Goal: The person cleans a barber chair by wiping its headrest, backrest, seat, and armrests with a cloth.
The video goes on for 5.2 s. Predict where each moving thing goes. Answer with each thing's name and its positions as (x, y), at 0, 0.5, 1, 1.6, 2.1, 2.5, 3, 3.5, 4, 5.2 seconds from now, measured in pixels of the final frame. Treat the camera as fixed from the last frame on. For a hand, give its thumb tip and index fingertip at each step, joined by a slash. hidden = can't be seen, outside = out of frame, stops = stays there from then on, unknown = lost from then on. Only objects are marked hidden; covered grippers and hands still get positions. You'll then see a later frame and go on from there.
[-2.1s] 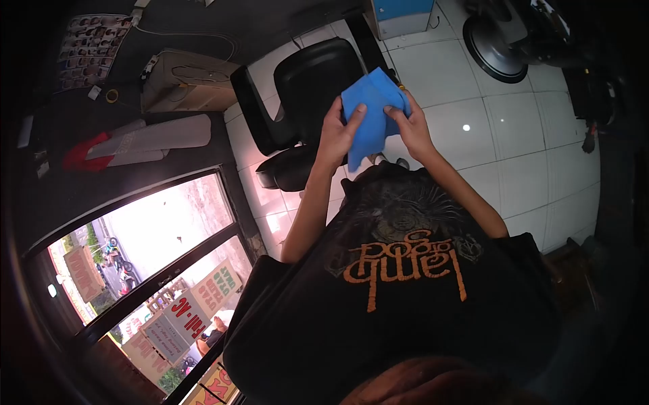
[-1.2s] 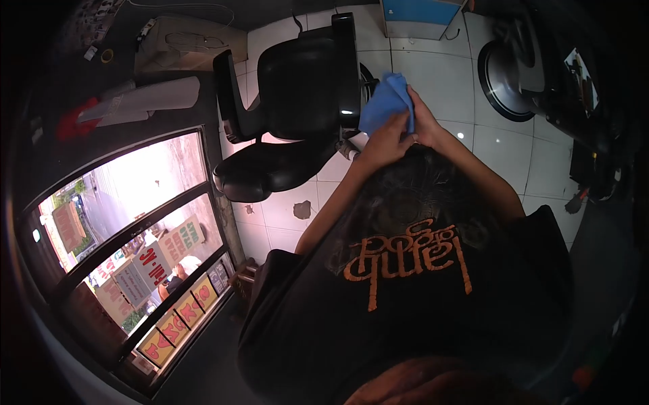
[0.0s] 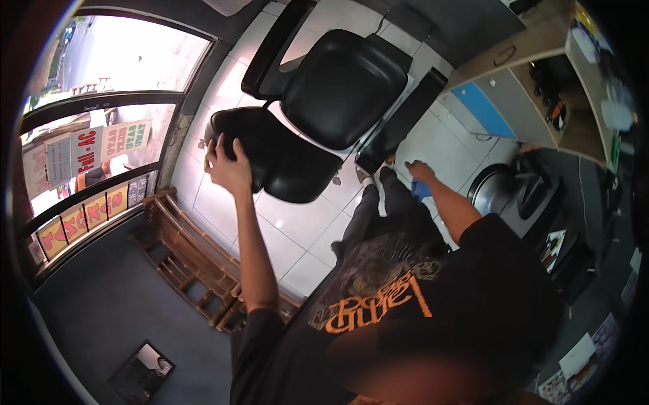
blue cleaning cloth: (420, 188) (396, 183) (400, 175) (406, 166) (372, 204) (276, 215) (305, 186) (289, 205) (282, 205) (309, 211)
black reclining barber chair: (333, 106) (329, 105) (326, 103) (326, 106) (325, 102) (323, 94) (333, 89) (322, 106) (323, 112) (324, 121)
left hand: (237, 142)/(223, 136) (235, 140)/(217, 133) (240, 139)/(211, 140) (240, 143)/(211, 143) (232, 149)/(213, 144) (231, 155)/(207, 150) (233, 161)/(221, 158) (230, 189)/(223, 177) (229, 197)/(223, 181) (223, 219)/(224, 212)
right hand: (404, 163)/(413, 165) (376, 162)/(384, 159) (377, 162)/(383, 159) (390, 145)/(393, 140) (360, 183)/(365, 189) (248, 174)/(258, 162) (253, 150)/(284, 149) (242, 185)/(264, 193) (241, 189)/(259, 196) (313, 179)/(309, 187)

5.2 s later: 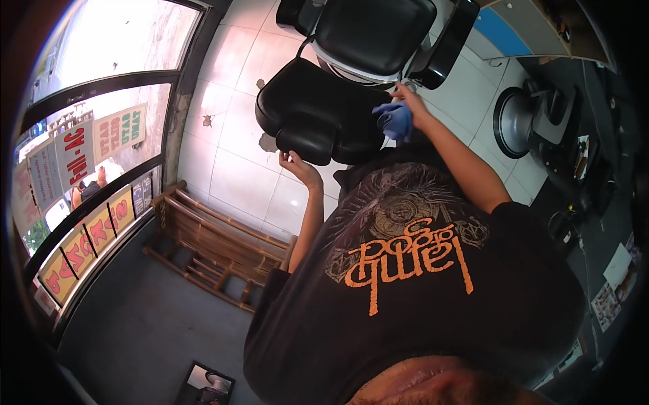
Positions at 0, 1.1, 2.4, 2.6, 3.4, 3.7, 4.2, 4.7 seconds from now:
blue cleaning cloth: (394, 120) (369, 61) (381, 84) (315, 51) (377, 77) (413, 35) (432, 51) (425, 50)
black reclining barber chair: (363, 49) (341, 30) (323, 39) (325, 33) (344, 30) (358, 31) (364, 29) (348, 21)
left hand: (289, 152)/(283, 149) (291, 116)/(266, 132) stops
right hand: (397, 82)/(388, 96) (362, 59)/(366, 53) (373, 81)/(376, 77) (316, 53)/(318, 46) (384, 78)/(385, 76) (417, 33)/(416, 30) (417, 59)/(415, 58) (410, 70)/(409, 61)

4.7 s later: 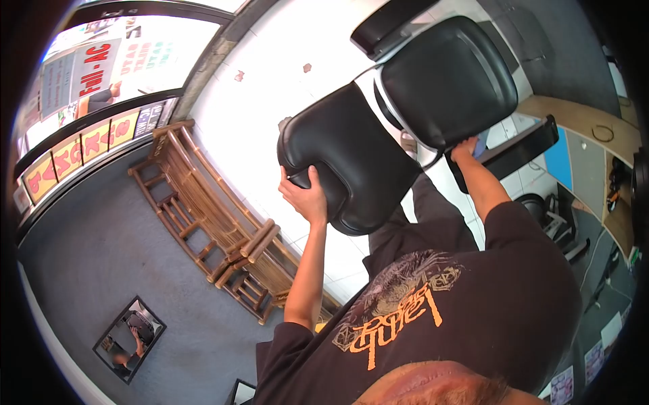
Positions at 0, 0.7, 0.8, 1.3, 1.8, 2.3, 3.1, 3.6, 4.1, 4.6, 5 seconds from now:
blue cleaning cloth: (480, 143) (460, 147) (461, 149) (452, 154) (442, 160) (463, 136) (460, 145) (476, 139) (466, 144) (431, 142) (390, 117)
black reclining barber chair: (426, 93) (436, 106) (436, 107) (434, 108) (434, 109) (435, 110) (431, 110) (430, 109) (434, 109) (428, 110) (427, 106)
right hand: (453, 154)/(458, 142) (461, 151)/(464, 145) (463, 153)/(467, 147) (449, 157)/(453, 151) (454, 165)/(454, 160) (473, 159)/(474, 157) (447, 156)/(447, 155) (480, 143)/(486, 144) (453, 158)/(453, 156) (433, 155)/(436, 155) (390, 106)/(390, 111)

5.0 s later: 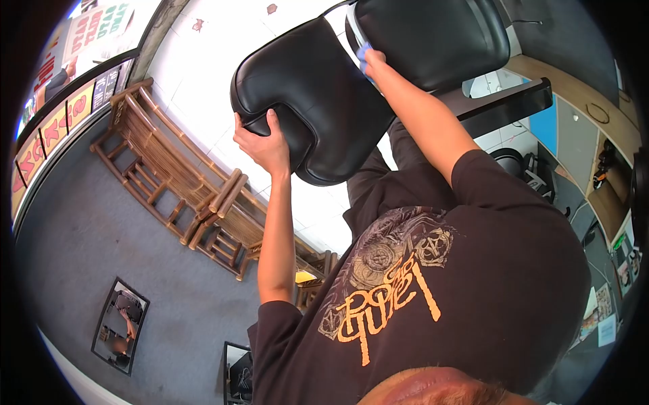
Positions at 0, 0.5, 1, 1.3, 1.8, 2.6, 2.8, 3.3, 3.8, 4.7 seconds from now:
blue cleaning cloth: (363, 56) (365, 60) (397, 93) (393, 93) (423, 85) (422, 99) (418, 101) (472, 91) (471, 87) (434, 100)
right hand: (364, 44)/(363, 49) (374, 71)/(374, 66) (423, 83)/(422, 83) (398, 111)/(400, 107) (437, 67)/(439, 66) (448, 109)/(437, 103) (435, 107)/(424, 101) (460, 97)/(459, 91) (449, 94)/(452, 88) (446, 101)/(443, 96)

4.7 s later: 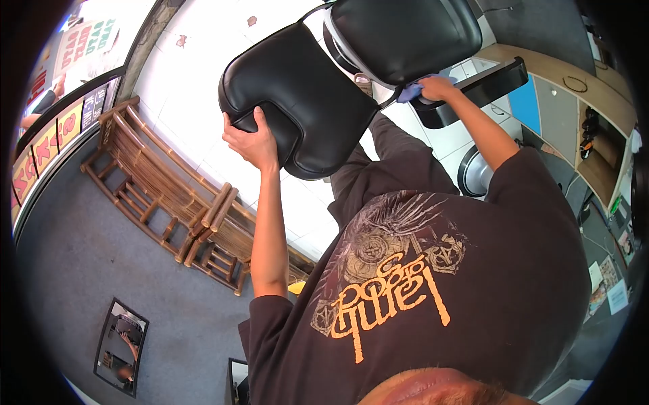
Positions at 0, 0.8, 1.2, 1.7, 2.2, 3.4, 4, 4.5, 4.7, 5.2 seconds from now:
blue cleaning cloth: (413, 90) (438, 79) (423, 83) (384, 136) (452, 178) (434, 78) (443, 73) (436, 74) (445, 72) (450, 71)
left hand: (259, 109)/(226, 116) (259, 108)/(227, 116) (258, 108)/(226, 117) (258, 110)/(226, 119) (345, 166)/(329, 162) (435, 92)/(428, 87) (444, 80)/(431, 82) (442, 79)/(432, 74) (450, 78)/(442, 73) (452, 77)/(444, 73)
right hand: (425, 90)/(422, 86) (410, 92)/(414, 86) (410, 98)/(408, 94) (393, 129)/(391, 120) (456, 179)/(461, 173) (485, 67)/(485, 68) (488, 60)/(490, 72) stops

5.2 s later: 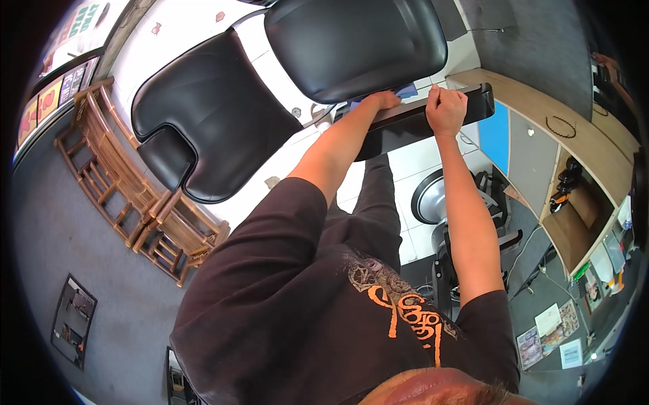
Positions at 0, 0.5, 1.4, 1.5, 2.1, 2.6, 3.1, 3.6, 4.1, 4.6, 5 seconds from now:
blue cleaning cloth: (402, 92) (350, 97) (369, 93) (368, 96) (347, 101) (372, 94) (351, 99) (325, 112) (292, 86) (279, 90) (296, 93)
left hand: (401, 100)/(395, 93) (341, 111)/(335, 108) (374, 97)/(366, 101) (369, 99)/(362, 103) (353, 109)/(343, 114) (376, 99)/(367, 101) (352, 105)/(345, 107) (320, 118)/(324, 122) (296, 92)/(306, 95) (283, 101)/(268, 95) (311, 99)/(312, 103)

